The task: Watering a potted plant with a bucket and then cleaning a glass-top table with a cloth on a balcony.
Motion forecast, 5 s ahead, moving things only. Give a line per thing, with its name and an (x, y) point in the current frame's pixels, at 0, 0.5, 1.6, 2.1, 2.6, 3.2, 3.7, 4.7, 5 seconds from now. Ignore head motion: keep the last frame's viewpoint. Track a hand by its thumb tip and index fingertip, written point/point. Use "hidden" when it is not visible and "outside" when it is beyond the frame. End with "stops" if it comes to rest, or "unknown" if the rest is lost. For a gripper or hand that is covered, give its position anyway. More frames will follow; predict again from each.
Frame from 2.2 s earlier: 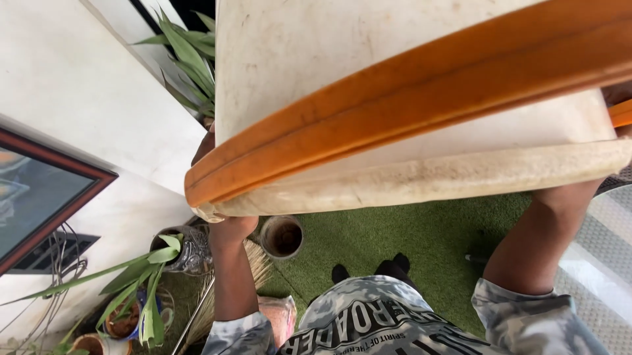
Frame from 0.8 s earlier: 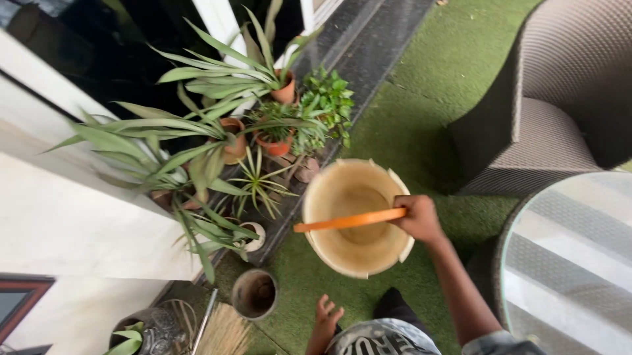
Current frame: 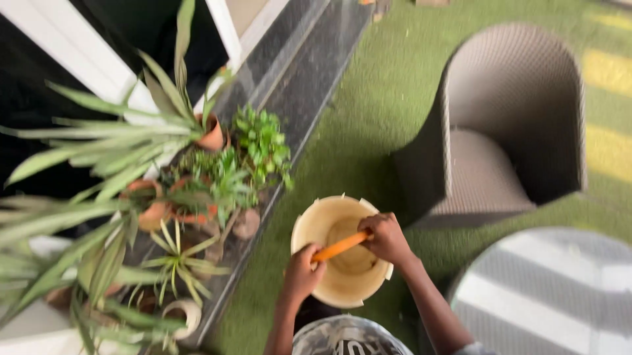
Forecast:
cream plastic bucket with orange handle: (342, 251) (321, 164) (316, 38) (292, 41) (297, 67) (293, 70) stops
left hand: (323, 254)/(321, 242) (322, 171)/(319, 166) (309, 29)/(310, 35) (284, 39)/(286, 44) (307, 63)/(306, 70) (360, 91)/(359, 98) (382, 92)/(381, 99) (384, 97)/(381, 100) (374, 79)/(369, 82)
right hand: (361, 234)/(364, 228) (381, 138)/(385, 137) (322, 64)/(319, 56) unknown

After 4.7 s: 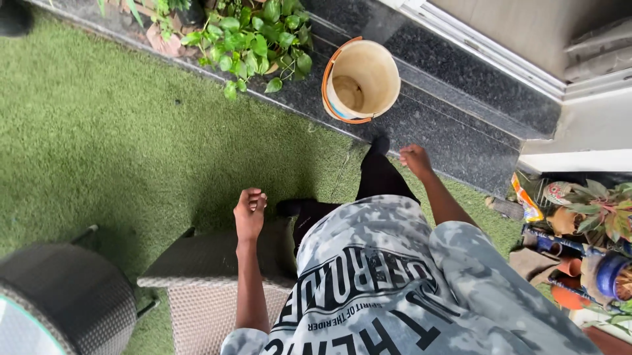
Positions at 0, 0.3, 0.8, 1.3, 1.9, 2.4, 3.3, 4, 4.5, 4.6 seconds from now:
left hand: (263, 195)/(259, 191) (283, 179)/(279, 172) (279, 192)/(270, 188) (196, 152)/(154, 144) outside outside outside outside outside outside
right hand: (400, 150)/(398, 150) (399, 124)/(397, 122) (277, 141)/(278, 143) (21, 30)/(15, 71) outside outside outside outside outside outside

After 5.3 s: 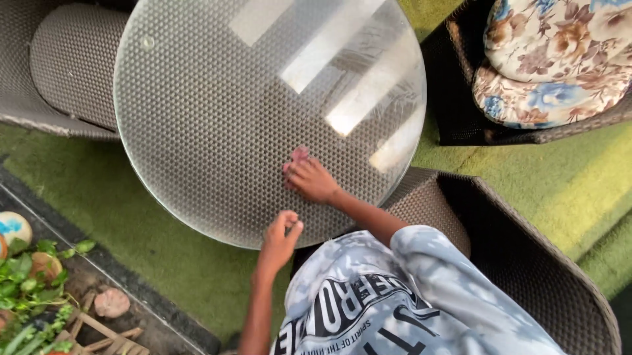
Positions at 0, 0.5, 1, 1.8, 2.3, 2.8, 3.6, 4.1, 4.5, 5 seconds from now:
pink cleaning cloth: (297, 165) (406, 125) (287, 185) (263, 4) (150, 135) (327, 95) (132, 160) (163, 6) outside outside
left hand: (298, 222)/(292, 214) (221, 208)/(185, 210) (187, 207)/(176, 221) (187, 205)/(177, 218) (190, 206)/(179, 220) (196, 210)/(182, 223) (192, 208)/(182, 221) (196, 211)/(182, 225) (197, 214)/(183, 228) (200, 217)/(185, 232)
right hand: (295, 180)/(290, 167) (386, 135)/(394, 117) (289, 207)/(267, 193) (232, 18)/outside (139, 162)/(122, 136) (301, 109)/(305, 86) (131, 165)/(105, 158) (153, 25)/(148, 9) outside outside

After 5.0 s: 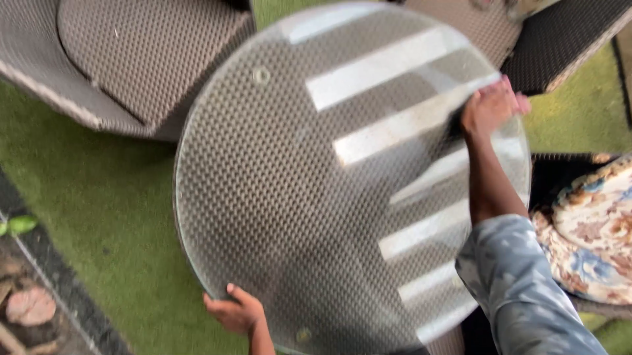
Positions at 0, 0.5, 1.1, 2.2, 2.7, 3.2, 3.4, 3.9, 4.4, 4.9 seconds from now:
pink cleaning cloth: (497, 99) (254, 186) (405, 137) (451, 292) (518, 174) (408, 132) (478, 106) (484, 291) (509, 182) (477, 205)
right hand: (474, 90)/(504, 79) (259, 212)/(256, 183) (378, 146)/(391, 128) (441, 303)/(457, 283) (501, 183)/(515, 162) (414, 141)/(410, 122) (471, 125)/(469, 107) (494, 284)/(472, 275) (512, 181)/(488, 183) (479, 216)/(471, 211)

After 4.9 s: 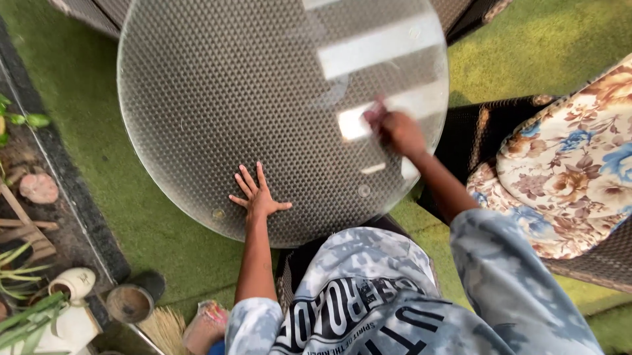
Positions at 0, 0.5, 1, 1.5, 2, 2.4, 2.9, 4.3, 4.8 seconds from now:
pink cleaning cloth: (377, 117) (319, 90) (325, 131) (336, 169) (270, 204) (247, 201) (199, 95) (89, 91) (111, 68)
left hand: (291, 206)/(257, 164) (291, 208)/(256, 167) (287, 206)/(251, 170) (255, 248)/(229, 243) (199, 271)/(202, 270) (159, 284)/(163, 282) (129, 281)/(136, 282) outside outside
right hand: (379, 129)/(373, 123) (308, 99)/(306, 83) (322, 158)/(316, 149) (333, 195)/(320, 187) (250, 238)/(236, 220) (213, 221)/(208, 206) (158, 100)/(157, 91) outside (65, 67)/(67, 63)

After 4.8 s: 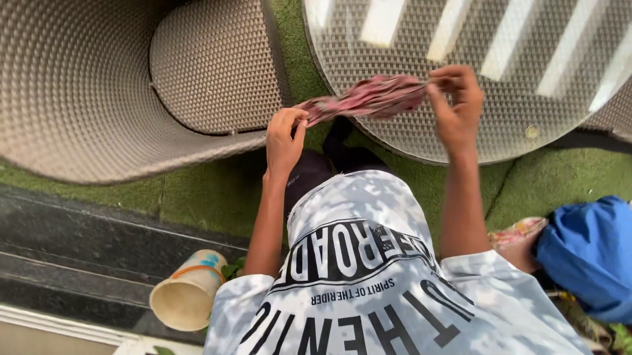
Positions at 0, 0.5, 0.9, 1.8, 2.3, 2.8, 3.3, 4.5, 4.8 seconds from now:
pink cleaning cloth: (367, 99) (548, 92) (431, 83) (425, 81) (425, 81) (425, 81) (417, 82) (354, 43) outside
left hand: (306, 119)/(306, 114) (331, 131)/(333, 125) (316, 81)/(309, 83) (201, 85)/(214, 100) outside outside outside outside outside
right hand: (433, 83)/(440, 74) (562, 91)/(575, 95) (452, 78)/(470, 72) (316, 195)/(304, 185) (347, 174)/(343, 182) (359, 27)/(366, 34) (389, 60)/(397, 68) (333, 26)/(367, 35) outside

